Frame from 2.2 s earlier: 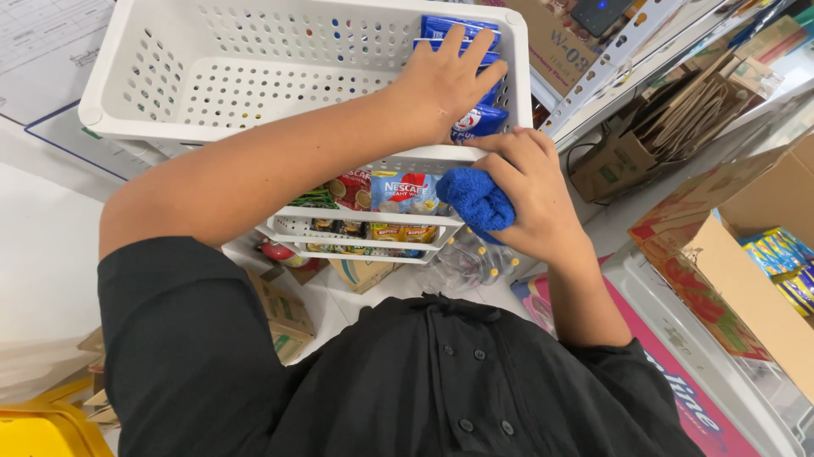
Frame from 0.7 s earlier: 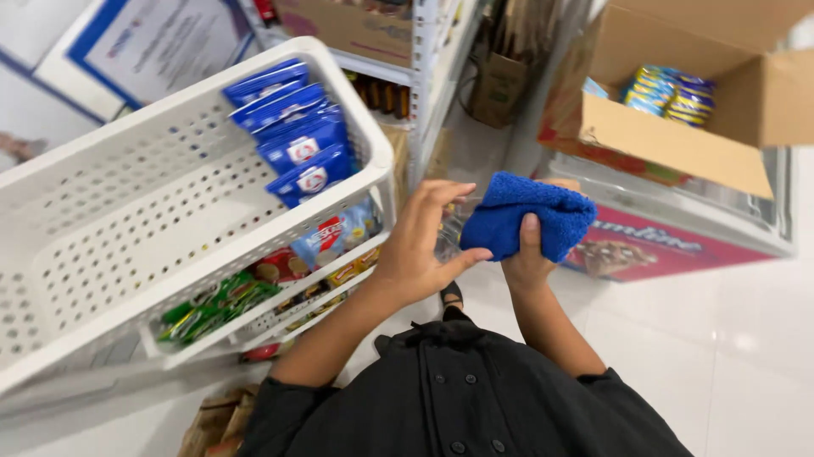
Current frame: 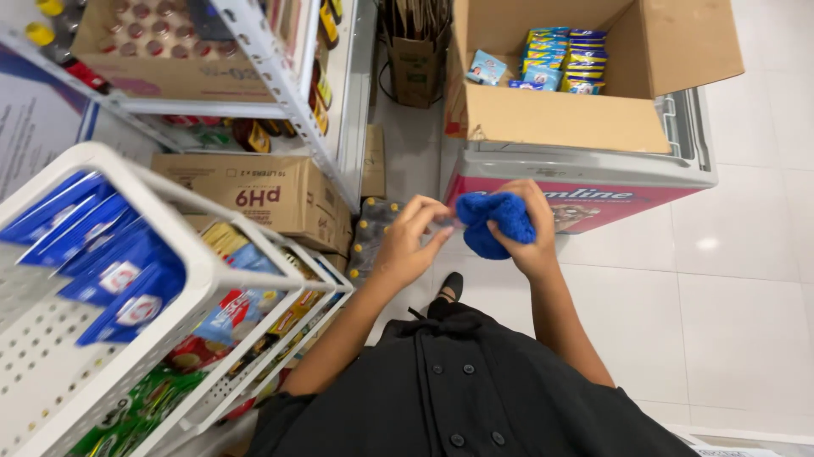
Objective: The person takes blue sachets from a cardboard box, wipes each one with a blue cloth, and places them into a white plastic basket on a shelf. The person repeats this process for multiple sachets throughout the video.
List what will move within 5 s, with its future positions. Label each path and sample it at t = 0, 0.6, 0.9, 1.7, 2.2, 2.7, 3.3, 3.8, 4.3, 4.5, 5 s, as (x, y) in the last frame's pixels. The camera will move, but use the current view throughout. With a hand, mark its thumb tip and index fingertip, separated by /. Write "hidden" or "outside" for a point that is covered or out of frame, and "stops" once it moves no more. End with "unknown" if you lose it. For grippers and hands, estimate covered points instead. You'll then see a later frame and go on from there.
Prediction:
blue cloth: (493, 222) (592, 168) (627, 168) (537, 99) (527, 137) (526, 137) (543, 77) (624, 53) (598, 104) (609, 120) (625, 137)
blue milk sachet: (532, 88) (532, 88) (532, 88) (532, 88) (504, 114) (506, 109) (548, 52) (572, 56) (613, 76) (619, 102) (634, 162)
left hand: (452, 229)/(451, 213) (524, 132)/(529, 114) (517, 138)/(514, 102) (521, 131)/(515, 99) (523, 127)/(518, 98) (526, 129)/(519, 102) (506, 96)/(527, 40) (538, 97)/(548, 89) (570, 109)/(573, 98) (567, 150)/(578, 137) (604, 186)/(595, 164)
right hand: (481, 219)/(493, 198) (585, 164)/(621, 146) (620, 162)/(652, 156) (530, 87)/(538, 72) (513, 130)/(513, 122) (513, 129)/(515, 123) (538, 84)/(543, 61) (621, 46)/(634, 34) (582, 115)/(592, 65) (596, 120)/(597, 97) (619, 131)/(627, 124)

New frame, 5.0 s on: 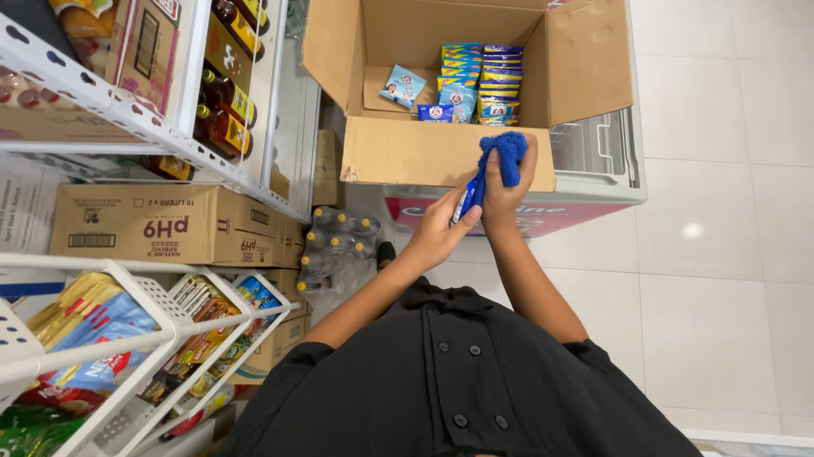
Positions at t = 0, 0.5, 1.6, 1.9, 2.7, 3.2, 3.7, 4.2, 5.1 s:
blue cloth: (501, 157) (482, 186) (465, 202) (460, 206) (453, 212) (427, 251) (458, 230) (407, 267) (357, 345)
blue milk sachet: (467, 199) (450, 211) (438, 223) (434, 227) (430, 228) (409, 207) (410, 227) (355, 279) (305, 375)
left hand: (481, 211)/(480, 184) (464, 213)/(461, 190) (452, 221)/(446, 199) (450, 222)/(446, 199) (443, 219)/(444, 202) (416, 204)/(412, 190) (413, 221)/(421, 220) (360, 260)/(349, 243) (291, 304)/(338, 289)
right hand: (493, 152)/(503, 144) (479, 167)/(487, 159) (459, 188)/(464, 178) (453, 191)/(456, 182) (443, 198)/(449, 187) (412, 244)/(416, 223) (458, 211)/(476, 192) (405, 249)/(410, 221) (351, 352)/(357, 303)

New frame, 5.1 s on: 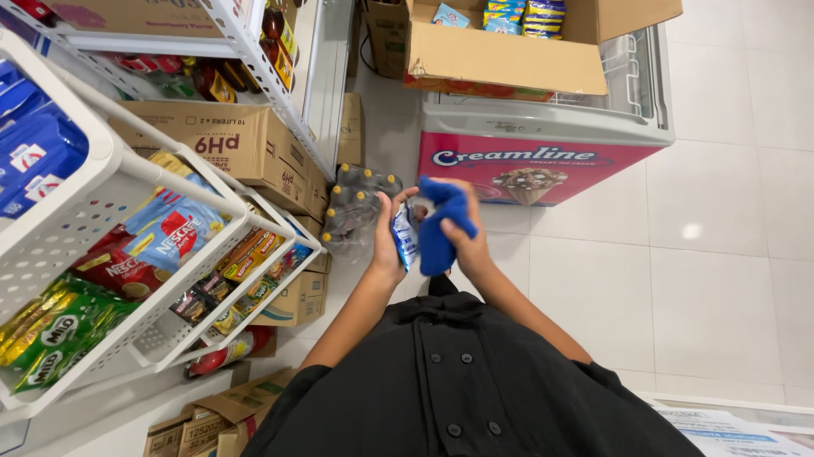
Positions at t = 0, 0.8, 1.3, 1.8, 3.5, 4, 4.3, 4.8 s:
blue cloth: (443, 223) (380, 274) (380, 281) (375, 279) (316, 257) (283, 266) (289, 258) (360, 172)
blue milk sachet: (404, 234) (370, 220) (369, 208) (351, 212) hidden (75, 165) (92, 159) (78, 183)
left hand: (375, 192)/(412, 188) (341, 198)/(373, 164) (353, 198)/(361, 167) (322, 200)/(322, 174) unknown
right hand: (440, 225)/(442, 187) (370, 275)/(379, 212) (367, 272)/(381, 210) (360, 275)/(370, 218) (308, 248)/(305, 224) (273, 262)/(258, 233) (279, 251)/(267, 221) (356, 162)/(376, 123)

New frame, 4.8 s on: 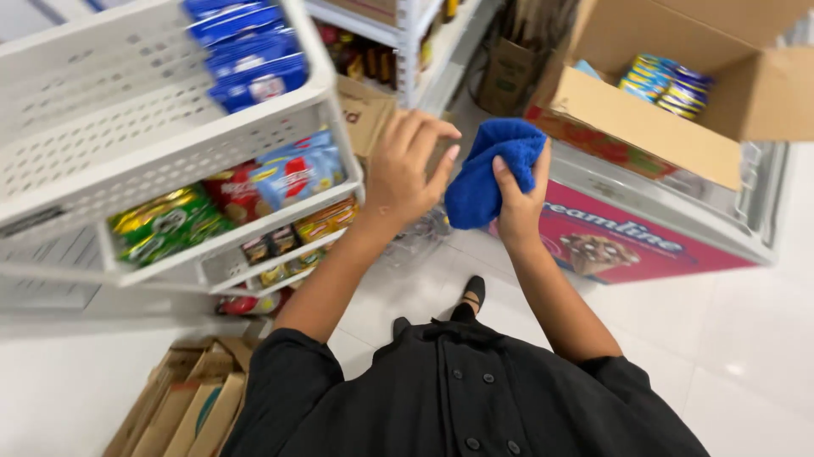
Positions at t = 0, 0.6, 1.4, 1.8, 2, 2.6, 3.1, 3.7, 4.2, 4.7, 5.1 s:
blue cloth: (492, 171) (707, 157) (728, 93) (603, 134) (583, 152) (610, 110) (658, 109) (528, 183) (458, 216) (438, 234) (434, 240)
blue milk sachet: hidden (626, 96) (626, 96) (590, 116) (569, 135) (607, 86) (685, 66) (531, 151) (453, 189) (429, 209) (424, 216)
left hand: (456, 146)/(457, 141) (633, 121)/(646, 114) (603, 140)/(619, 105) (597, 144)/(612, 113) (591, 151)/(603, 120) (597, 151)/(611, 119) (611, 128)/(612, 77) (507, 185)/(529, 154) (442, 213)/(454, 190) (424, 228)/(431, 207) (420, 236)/(426, 213)
right hand: (495, 161)/(525, 134) (714, 139)/(777, 144) (730, 87)/(778, 66) (589, 120)/(590, 108) (571, 142)/(568, 133) (601, 112)/(604, 94) (643, 111)/(668, 93) (518, 186)/(526, 168) (451, 220)/(454, 203) (431, 238)/(432, 220) (429, 244)/(428, 226)

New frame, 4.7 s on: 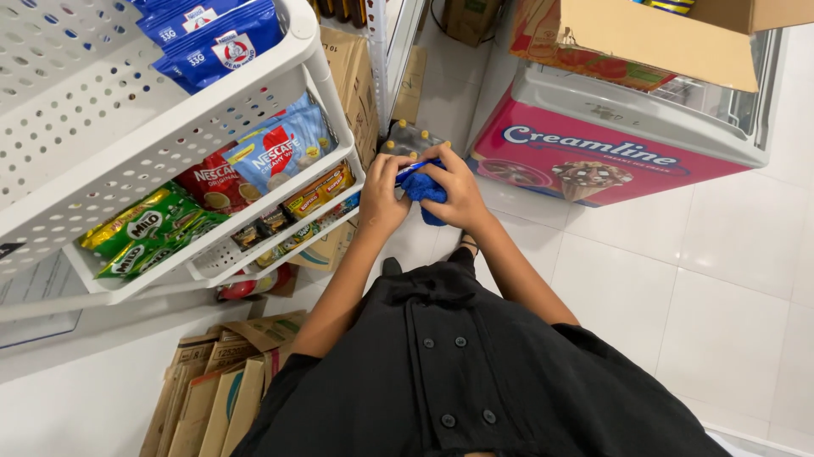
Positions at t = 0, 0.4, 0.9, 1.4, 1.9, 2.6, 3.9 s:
blue cloth: (426, 194) (423, 201) (423, 206) (419, 206) (410, 220) (399, 217) (415, 151)
blue milk sachet: (413, 169) (409, 177) (409, 183) (407, 186) (383, 216) (365, 204) (360, 226)
left hand: (409, 188)/(414, 165) (406, 198)/(410, 173) (407, 202)/(409, 178) (407, 208)/(405, 181) (381, 207)/(393, 187) (379, 188)/(378, 182) (395, 205)/(398, 185)
right hand: (420, 199)/(418, 179) (418, 206)/(415, 187) (417, 211)/(414, 190) (414, 215)/(413, 194) (403, 225)/(395, 206) (393, 222)/(383, 201) (436, 128)/(414, 121)

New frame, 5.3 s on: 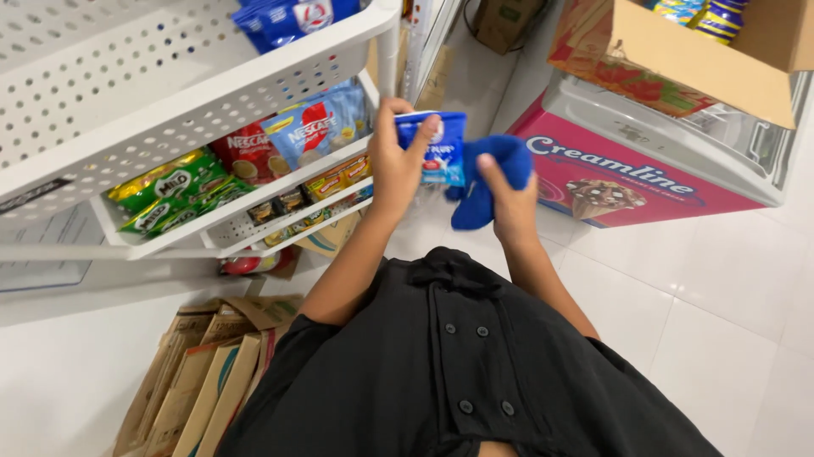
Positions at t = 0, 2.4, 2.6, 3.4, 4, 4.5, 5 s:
blue cloth: (491, 178) (462, 42) (426, 59) (436, 2) (434, 29) (436, 37) (430, 37)
blue milk sachet: (432, 147) outside outside outside outside (292, 12) (292, 12)
right hand: (475, 162)/(484, 148) (420, 18)/outside (363, 43)/outside outside outside outside outside

